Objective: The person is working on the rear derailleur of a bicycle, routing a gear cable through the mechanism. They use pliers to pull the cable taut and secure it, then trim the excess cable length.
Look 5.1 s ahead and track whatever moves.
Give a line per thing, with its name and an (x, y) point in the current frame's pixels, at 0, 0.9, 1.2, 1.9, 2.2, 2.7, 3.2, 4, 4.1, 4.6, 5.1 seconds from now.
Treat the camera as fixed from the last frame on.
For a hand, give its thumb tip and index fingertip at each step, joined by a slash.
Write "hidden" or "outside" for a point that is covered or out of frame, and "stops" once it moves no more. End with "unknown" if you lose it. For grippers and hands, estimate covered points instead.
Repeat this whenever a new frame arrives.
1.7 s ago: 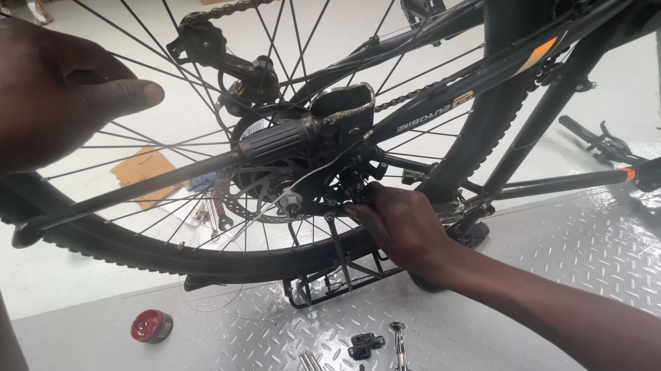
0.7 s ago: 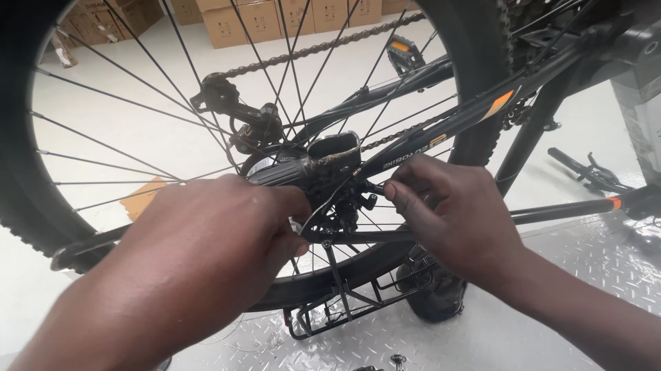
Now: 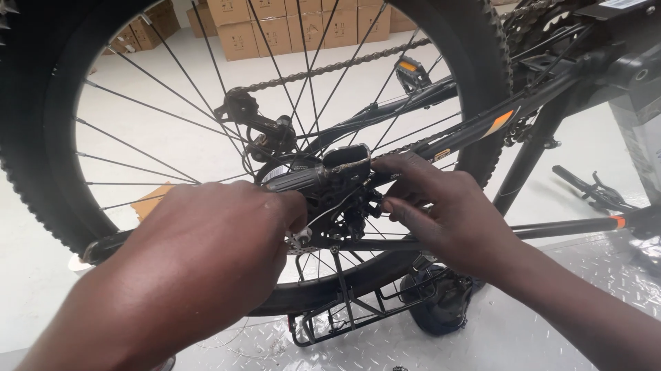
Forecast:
thin steel cable with black housing: (322, 214) (363, 156) (354, 141) (345, 143) (342, 155) (341, 191) (392, 247) (386, 252) (384, 255) (362, 227) (354, 232)
left hand: (244, 230)/(282, 238) (424, 168)/(424, 137) (396, 145)/(400, 102) (372, 142)/(363, 142) (368, 162)/(375, 148) (375, 182)/(372, 175) (380, 231)/(363, 220) (403, 217)/(410, 237) (403, 227)/(411, 245) (363, 237)/(345, 276) (339, 258)/(326, 281)
right hand: (386, 205)/(375, 165) (419, 154)/(418, 148) (406, 149)/(410, 142) (393, 160)/(378, 143) (383, 170)/(378, 160) (380, 182)/(374, 174) (402, 228)/(394, 220) (401, 224)/(397, 210) (400, 223)/(398, 211) (405, 205)/(392, 179) (372, 233)/(357, 229)

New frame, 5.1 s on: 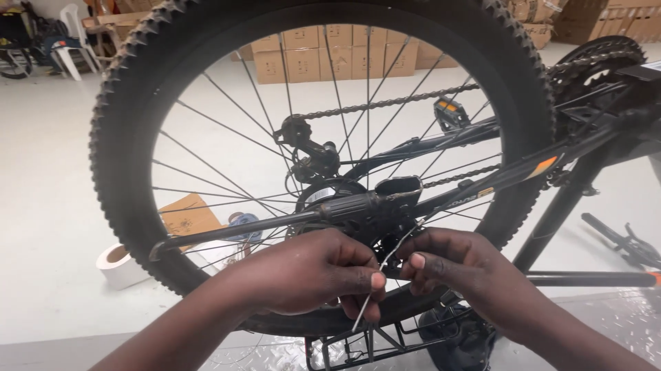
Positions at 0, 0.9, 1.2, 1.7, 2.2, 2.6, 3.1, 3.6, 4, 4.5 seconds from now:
thin steel cable with black housing: (387, 259) (392, 266) (392, 265) (390, 282) (447, 212) (483, 231) (504, 223) (519, 205) (502, 216) (420, 285)
left hand: (388, 281)/(373, 302) (329, 303)/(313, 307) (359, 311)/(342, 315) (343, 341)/(351, 314) (414, 244)/(414, 252) (491, 253)/(481, 258) (479, 259)/(488, 267) (484, 226)/(499, 223) (487, 239)/(486, 231) (411, 237)/(421, 248)
right hand: (414, 261)/(397, 256) (404, 251)/(400, 260) (399, 267)/(370, 269) (380, 303)/(371, 309) (404, 316)/(396, 325) (415, 275)/(421, 272) (434, 263)/(447, 262) (427, 277)/(432, 286) (427, 301)/(428, 302) (404, 320)/(411, 324)

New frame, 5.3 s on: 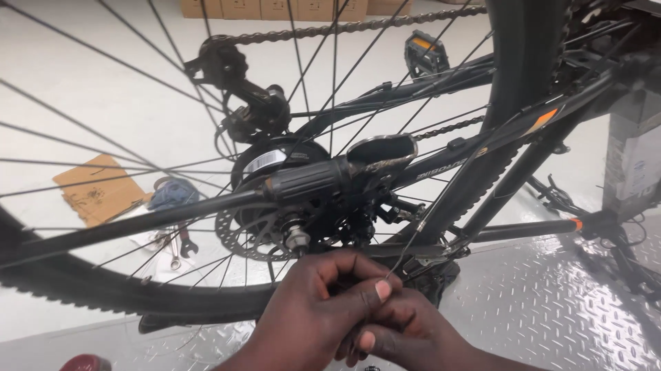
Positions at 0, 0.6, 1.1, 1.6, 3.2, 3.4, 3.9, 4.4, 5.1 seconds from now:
thin steel cable with black housing: (399, 261) (438, 267) (450, 250) (479, 275) outside outside outside outside outside
left hand: (390, 284)/(393, 294) (413, 302)/(411, 308) (435, 294)/(443, 309) (418, 241)/(433, 233) outside outside outside outside outside
right hand: (359, 336)/(344, 348) (478, 260)/(464, 264) (458, 163)/(451, 182) (453, 173)/(447, 201) outside outside outside outside outside

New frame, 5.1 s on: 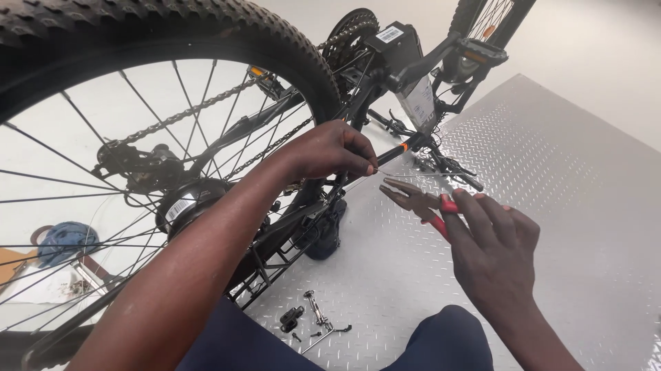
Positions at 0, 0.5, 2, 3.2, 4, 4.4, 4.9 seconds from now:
thin steel cable with black housing: (395, 175) (399, 185) (399, 175) (392, 217) (402, 204) (402, 193) (402, 192)
red-handled pliers: (428, 207) (460, 205) (422, 195) (401, 246) (419, 234) (425, 213) (426, 212)
left hand: (372, 172)/(375, 173) (378, 179)/(378, 181) (376, 169)/(373, 172) (384, 194)/(383, 197) (378, 192)/(375, 194) (372, 184)/(370, 185) (372, 182)/(370, 186)
right hand: (448, 216)/(447, 211) (496, 248)/(469, 220) (444, 223)/(438, 209) (427, 265)/(402, 275) (434, 267)/(432, 245) (451, 239)/(439, 215) (452, 234)/(440, 215)

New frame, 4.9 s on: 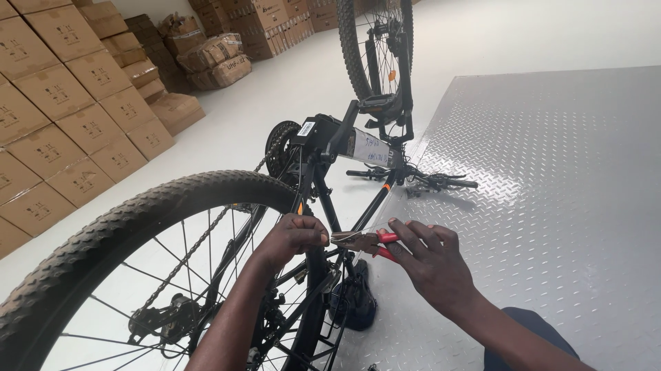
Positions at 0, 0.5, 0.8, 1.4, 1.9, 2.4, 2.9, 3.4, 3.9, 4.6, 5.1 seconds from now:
thin steel cable with black housing: (349, 236) (348, 239) (355, 256) (360, 277) (361, 256) (361, 255) (360, 252) (364, 281) (358, 281) (352, 273) (347, 280)
red-handled pliers: (373, 242) (371, 242) (372, 274) (365, 307) (395, 279) (376, 268) (377, 266) (377, 303) (394, 294) (373, 282) (373, 297)
left hand: (324, 241)/(325, 244) (324, 240)/(322, 245) (328, 252)/(331, 254) (334, 264)/(334, 266) (334, 254)/(333, 258) (336, 253)/(334, 257) (336, 255)/(334, 260) (338, 264)/(339, 266) (333, 269)/(337, 273) (331, 260)/(334, 264) (333, 266)/(334, 268)
right hand: (407, 248)/(386, 238) (404, 245)/(389, 240) (382, 299)/(389, 292) (392, 341)/(357, 335) (429, 303)/(410, 279) (400, 282)/(392, 269) (410, 277)/(393, 266) (402, 312)/(404, 332) (404, 325)/(393, 302) (401, 306)/(390, 283) (382, 323)/(380, 312)

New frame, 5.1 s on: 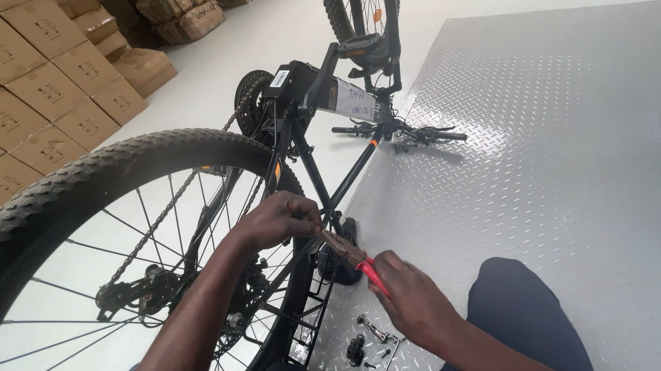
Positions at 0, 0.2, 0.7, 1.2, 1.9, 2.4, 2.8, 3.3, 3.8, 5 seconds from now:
thin steel cable with black housing: (333, 245) (342, 244) (340, 243) (334, 229) (316, 215) (317, 213) (334, 238) (328, 245) (324, 218) (323, 222)
red-handled pliers: (359, 261) (362, 269) (366, 283) (362, 239) (334, 230) (343, 222) (365, 251) (387, 268) (375, 217) (357, 225)
left hand: (317, 232)/(318, 234) (317, 227)/(318, 229) (315, 235)/(317, 238) (312, 223)/(313, 225) (300, 211)/(301, 213) (300, 216)/(295, 216) (312, 233)/(314, 232) (309, 236)/(310, 235) (301, 219)/(301, 218) (298, 225)/(297, 224)
right hand: (369, 286)/(367, 275) (390, 278)/(391, 297) (376, 312)/(367, 311) (386, 260)/(376, 241) (341, 235)/(351, 226) (352, 229)/(356, 225) (392, 252)/(398, 275) (410, 292)/(386, 278) (394, 242)/(384, 221) (381, 246)/(368, 238)

